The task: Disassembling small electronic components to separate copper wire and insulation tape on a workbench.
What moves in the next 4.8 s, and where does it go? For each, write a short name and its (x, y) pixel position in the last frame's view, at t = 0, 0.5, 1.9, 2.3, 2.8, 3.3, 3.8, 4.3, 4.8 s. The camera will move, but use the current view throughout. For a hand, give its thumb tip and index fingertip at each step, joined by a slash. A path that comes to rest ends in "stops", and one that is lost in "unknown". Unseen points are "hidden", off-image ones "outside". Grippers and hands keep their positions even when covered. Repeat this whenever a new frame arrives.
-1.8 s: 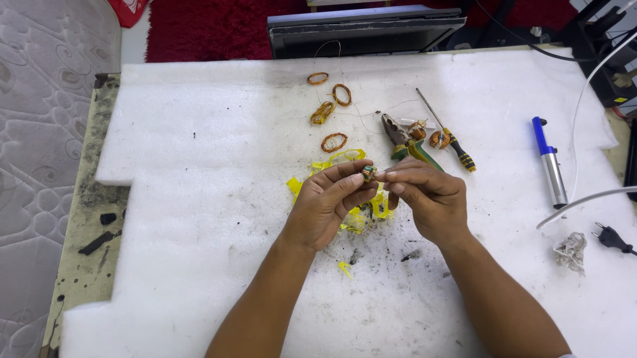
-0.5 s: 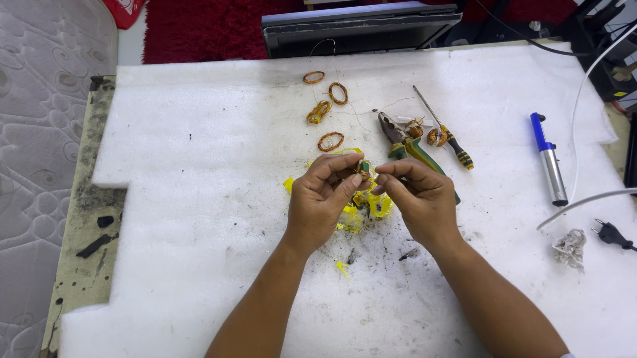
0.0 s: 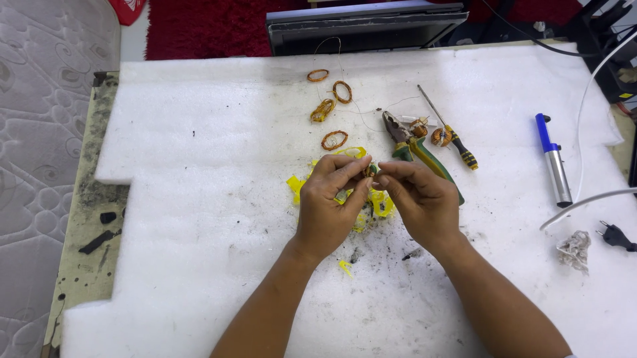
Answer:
small green toroid coil with copper wire: (371, 170) (371, 180) (375, 193) (375, 185) (361, 170) (362, 174) (364, 179) (366, 181) (367, 186)
left hand: (368, 179)/(368, 155) (375, 184)/(375, 164) (379, 207)/(376, 188) (377, 199)/(376, 180) (364, 182)/(359, 164) (365, 184)/(361, 164) (365, 189)/(364, 168) (366, 192)/(367, 171) (369, 192)/(369, 172)
right hand: (380, 181)/(382, 167) (382, 180)/(382, 172) (416, 165)/(412, 158) (419, 160)/(420, 147) (389, 181)/(391, 177) (379, 189)/(381, 183) (379, 191)/(380, 185) (379, 189)/(379, 182) (369, 194)/(373, 176)

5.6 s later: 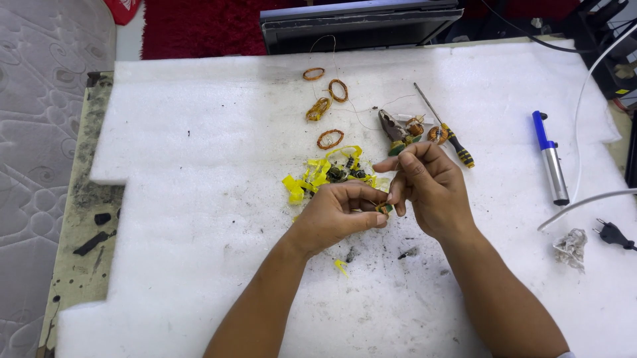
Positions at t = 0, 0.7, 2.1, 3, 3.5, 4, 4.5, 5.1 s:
small green toroid coil with copper wire: (385, 208) (382, 197) (358, 165) (362, 172) (368, 178) (374, 191) (390, 214) (345, 160)
left hand: (385, 219)/(389, 196) (381, 205)/(383, 193) (351, 172)/(356, 158) (356, 179)/(362, 164) (366, 183)/(370, 161) (377, 198)/(380, 181) (387, 214)/(393, 206) (331, 164)/(343, 152)
right hand: (406, 155)/(403, 157) (450, 142)/(439, 142) (404, 171)/(403, 165) (378, 189)/(374, 180) (373, 186)/(372, 172) (406, 162)/(403, 163) (471, 130)/(462, 134) (463, 129)/(454, 131)

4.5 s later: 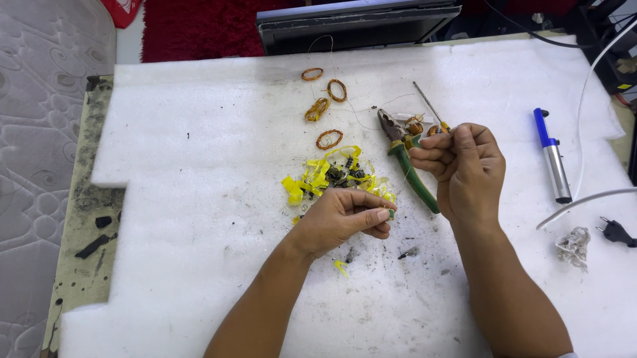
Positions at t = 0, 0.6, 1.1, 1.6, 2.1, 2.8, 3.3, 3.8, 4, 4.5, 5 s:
small green toroid coil with copper wire: (389, 213) (344, 160) (346, 161) (357, 168) (372, 177) (368, 176) (381, 204) (393, 228) (385, 213) (355, 170) (363, 173)
left hand: (386, 213)/(393, 205) (330, 163)/(341, 151) (334, 164)/(349, 152) (348, 172)/(353, 154) (366, 180)/(367, 166) (366, 184)/(357, 156) (381, 212)/(381, 193) (389, 230)/(396, 221) (383, 224)/(387, 206) (357, 180)/(352, 162) (359, 183)/(359, 165)
right hand: (470, 128)/(461, 131) (463, 127)/(453, 129) (448, 153)/(443, 144) (373, 189)/(373, 173) (375, 187)/(378, 171) (374, 189)/(371, 164) (414, 152)/(410, 158) (483, 121)/(471, 124) (487, 119)/(474, 119) (480, 127)/(469, 103) (391, 197)/(379, 175)

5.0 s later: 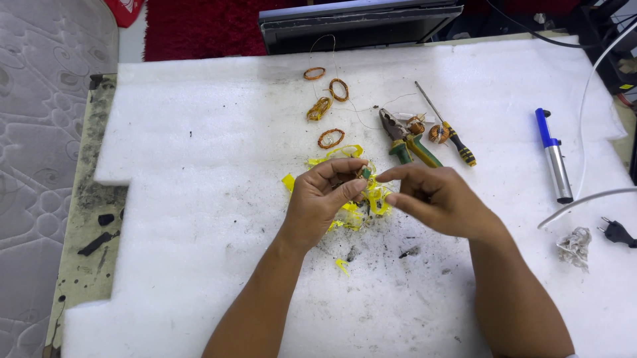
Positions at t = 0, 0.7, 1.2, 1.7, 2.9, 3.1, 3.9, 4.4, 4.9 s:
small green toroid coil with copper wire: (365, 173) (370, 178) (341, 155) (353, 162) (370, 177) (365, 183) (397, 229) (328, 155) (327, 151)
left hand: (361, 182)/(361, 165) (369, 188)/(369, 169) (336, 162)/(339, 148) (351, 171)/(354, 154) (367, 183)/(367, 167) (366, 184)/(367, 168) (395, 240)/(400, 225) (335, 163)/(327, 151) (329, 159)/(324, 149)
right hand: (393, 196)/(381, 175) (384, 175)/(378, 176) (393, 180)/(374, 161) (397, 168)/(383, 152) (369, 186)/(372, 166) (371, 183)/(370, 176) (505, 118)/(494, 120) (462, 129)/(469, 102) (469, 133)/(457, 128)

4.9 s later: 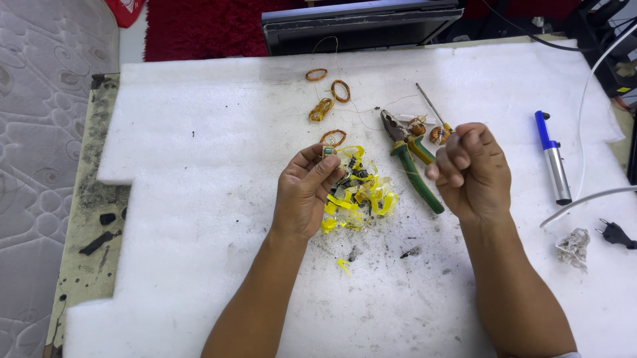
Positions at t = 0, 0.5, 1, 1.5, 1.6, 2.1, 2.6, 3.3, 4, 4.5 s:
small green toroid coil with copper wire: (328, 151) (346, 161) (356, 167) (360, 170) (361, 170) (368, 174) (370, 171) (370, 179) (371, 180) (346, 159)
left hand: (330, 160)/(325, 149) (340, 168)/(346, 153) (355, 174)/(355, 153) (360, 177)/(357, 158) (362, 178)/(358, 160) (371, 184)/(366, 165) (367, 179)/(367, 159) (367, 184)/(372, 168) (368, 180)/(373, 167) (349, 167)/(348, 149)
right hand: (470, 134)/(458, 129) (420, 151)/(406, 142) (375, 189)/(374, 164) (375, 189)/(376, 172) (374, 188)/(376, 172) (376, 187)/(377, 175) (381, 180)/(376, 167) (391, 178)/(384, 176) (376, 190)/(378, 199) (380, 208)/(403, 225)

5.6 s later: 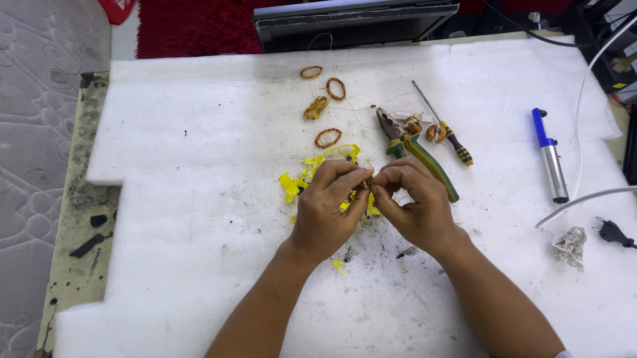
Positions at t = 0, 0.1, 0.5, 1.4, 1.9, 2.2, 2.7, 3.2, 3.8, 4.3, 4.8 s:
small green toroid coil with copper wire: (366, 183) (366, 183) (366, 186) (361, 188) (356, 175) (358, 176) (364, 181) (365, 183) (312, 148) (329, 154) (334, 153)
left hand: (367, 188)/(372, 167) (368, 189)/(372, 169) (365, 194)/(370, 174) (355, 187)/(365, 174) (350, 182)/(354, 160) (348, 182)/(356, 161) (355, 189)/(358, 179) (359, 191)/(360, 176) (314, 158)/(307, 149) (329, 162)/(326, 148) (333, 164)/(334, 142)
right hand: (372, 184)/(376, 182) (373, 184)/(376, 181) (378, 186)/(377, 182) (370, 190)/(365, 180) (371, 191)/(374, 182) (365, 191)/(364, 190) (369, 190)/(368, 192) (372, 187)/(369, 189) (388, 198)/(383, 207) (406, 188)/(399, 154) (398, 162)/(395, 178)

